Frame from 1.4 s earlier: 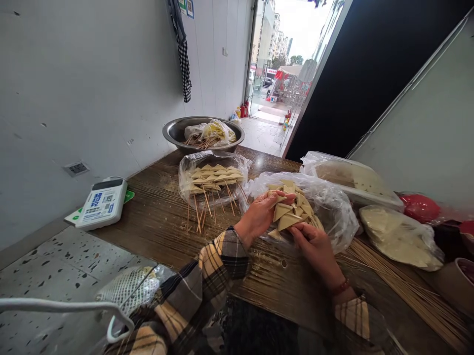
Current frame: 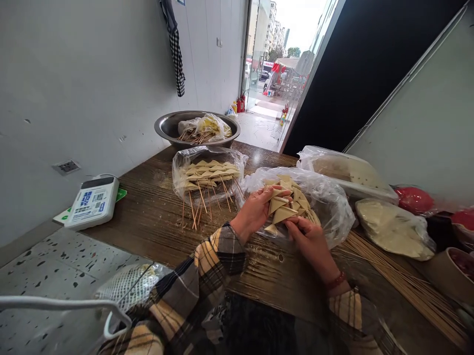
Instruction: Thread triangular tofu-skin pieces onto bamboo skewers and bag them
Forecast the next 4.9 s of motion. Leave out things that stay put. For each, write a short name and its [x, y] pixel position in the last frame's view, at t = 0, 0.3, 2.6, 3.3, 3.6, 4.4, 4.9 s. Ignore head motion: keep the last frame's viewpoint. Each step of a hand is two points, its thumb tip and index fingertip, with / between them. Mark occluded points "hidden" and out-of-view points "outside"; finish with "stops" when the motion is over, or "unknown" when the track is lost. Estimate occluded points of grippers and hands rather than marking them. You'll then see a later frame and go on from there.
bamboo skewer with tofu-skin triangles: [282, 212] [279, 208] [224, 173] hidden hidden hidden hidden
bamboo skewer: hidden hidden hidden hidden hidden [410, 250] [331, 223]
triangular tofu-skin piece: [278, 192] [272, 188] [210, 172] hidden hidden hidden hidden
right hand: [286, 223]/[282, 227] [287, 222]/[281, 223] [242, 176]/[240, 176] [366, 232]/[359, 230] [365, 256]/[357, 249] [398, 244]/[391, 236] [327, 212]/[319, 211]

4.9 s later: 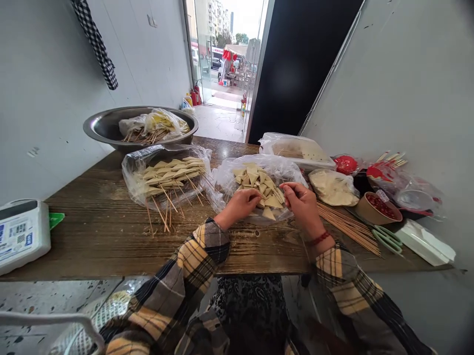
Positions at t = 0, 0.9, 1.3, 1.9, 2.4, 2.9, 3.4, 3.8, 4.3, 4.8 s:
bamboo skewer: [289, 195] [280, 200] [280, 201] [261, 200] [264, 196] [260, 198] [256, 199] stops
triangular tofu-skin piece: hidden hidden [256, 189] [244, 183] [250, 182] [243, 180] [241, 180] [242, 181] stops
left hand: [260, 198]/[262, 201] [257, 209]/[260, 203] [260, 196]/[260, 199] [245, 179]/[246, 178] [250, 180]/[253, 181] [240, 177]/[240, 172] [240, 177]/[240, 174] [241, 178]/[242, 174] [246, 179]/[246, 175] [248, 179]/[245, 172]
right hand: [285, 187]/[280, 188] [274, 179]/[270, 181] [274, 180]/[269, 182] [256, 195]/[249, 192] [257, 192]/[252, 188] [255, 196]/[248, 191] stops

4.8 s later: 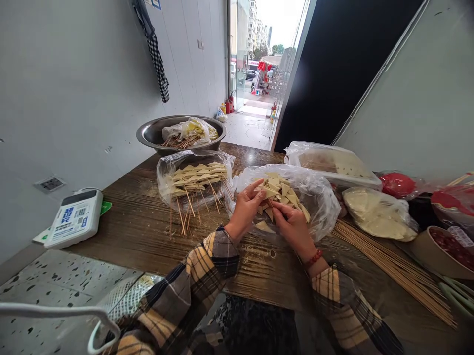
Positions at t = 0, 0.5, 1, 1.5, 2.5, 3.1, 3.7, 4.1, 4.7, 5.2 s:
bamboo skewer: [276, 210] [275, 212] [275, 211] [274, 211] [279, 208] [299, 200] [296, 199] [282, 203] [271, 214] [270, 214]
triangular tofu-skin piece: [265, 192] [269, 195] [268, 195] [269, 196] [277, 197] [296, 186] [294, 187] [278, 197] [267, 209] [267, 209]
triangular tofu-skin piece: hidden hidden hidden hidden hidden hidden [260, 198] [260, 188] [245, 184] [245, 184]
left hand: [268, 191]/[267, 182] [266, 190]/[274, 191] [264, 189]/[274, 193] [266, 190]/[275, 195] [274, 191]/[280, 194] [263, 196]/[265, 195] [260, 207]/[259, 204] [259, 186]/[254, 183] [243, 182]/[244, 177] [243, 181]/[244, 178]
right hand: [274, 210]/[266, 204] [271, 212]/[266, 211] [272, 212]/[267, 212] [272, 211]/[267, 212] [273, 206]/[269, 212] [298, 194]/[292, 197] [296, 196]/[289, 198] [282, 206]/[277, 208] [273, 218]/[269, 219] [273, 217]/[269, 219]

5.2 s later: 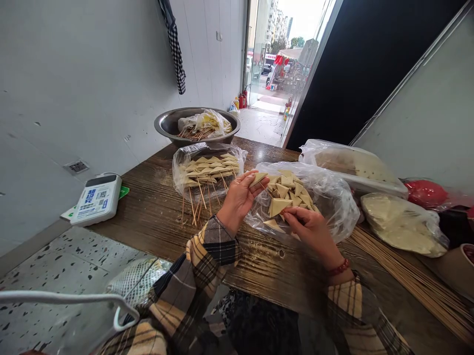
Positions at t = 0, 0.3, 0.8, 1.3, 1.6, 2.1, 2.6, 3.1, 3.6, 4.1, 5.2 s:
triangular tofu-skin piece: [258, 178] [258, 179] [258, 180] [260, 179] [265, 179] [269, 180] [270, 182] [272, 184] [275, 186] [279, 188] [274, 186]
left hand: [256, 175]/[257, 172] [256, 176]/[257, 172] [256, 176]/[257, 172] [258, 176]/[258, 172] [262, 176]/[261, 173] [267, 177]/[265, 176] [267, 176]/[272, 177] [269, 177]/[273, 181] [274, 179]/[277, 183] [276, 183]/[281, 182] [272, 179]/[280, 181]

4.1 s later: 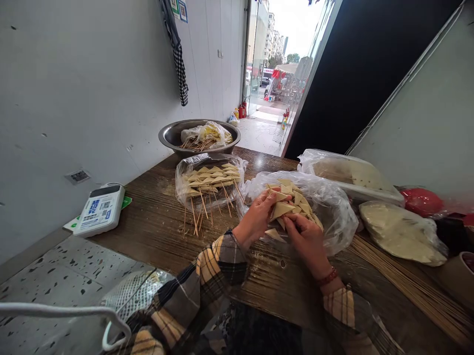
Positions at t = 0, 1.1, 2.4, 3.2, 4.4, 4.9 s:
bamboo skewer: [284, 215] [282, 215] [304, 208] [303, 209] [283, 220] [284, 220]
triangular tofu-skin piece: [281, 210] [278, 207] [301, 199] [300, 200] [280, 216] [280, 216]
triangular tofu-skin piece: [279, 197] [275, 196] [297, 187] [294, 189] [272, 205] [273, 205]
triangular tofu-skin piece: hidden hidden hidden [268, 197] [255, 184] [257, 185]
left hand: [277, 192]/[281, 191] [273, 189]/[280, 191] [282, 202]/[288, 193] [272, 208]/[271, 210] [253, 184]/[253, 175] [254, 184]/[254, 179]
right hand: [285, 218]/[281, 221] [282, 220]/[278, 223] [305, 209]/[297, 209] [304, 210]/[296, 209] [286, 225]/[283, 226] [286, 224]/[281, 224]

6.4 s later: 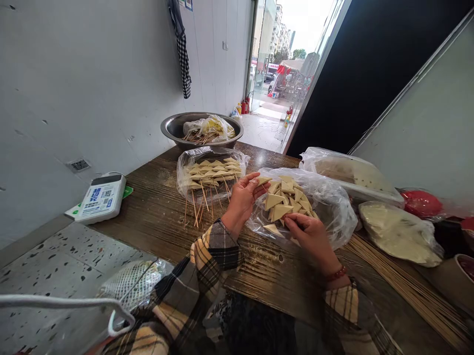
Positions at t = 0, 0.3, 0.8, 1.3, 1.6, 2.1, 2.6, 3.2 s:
triangular tofu-skin piece: [263, 181] [265, 183] [265, 183] [265, 181] [269, 183] [273, 186] [275, 189] [270, 187]
left hand: [260, 180]/[260, 174] [263, 180]/[262, 176] [260, 176]/[264, 178] [264, 180]/[267, 177] [265, 180]/[267, 181] [268, 181]/[270, 183] [271, 183]/[273, 185] [260, 178]/[275, 181]

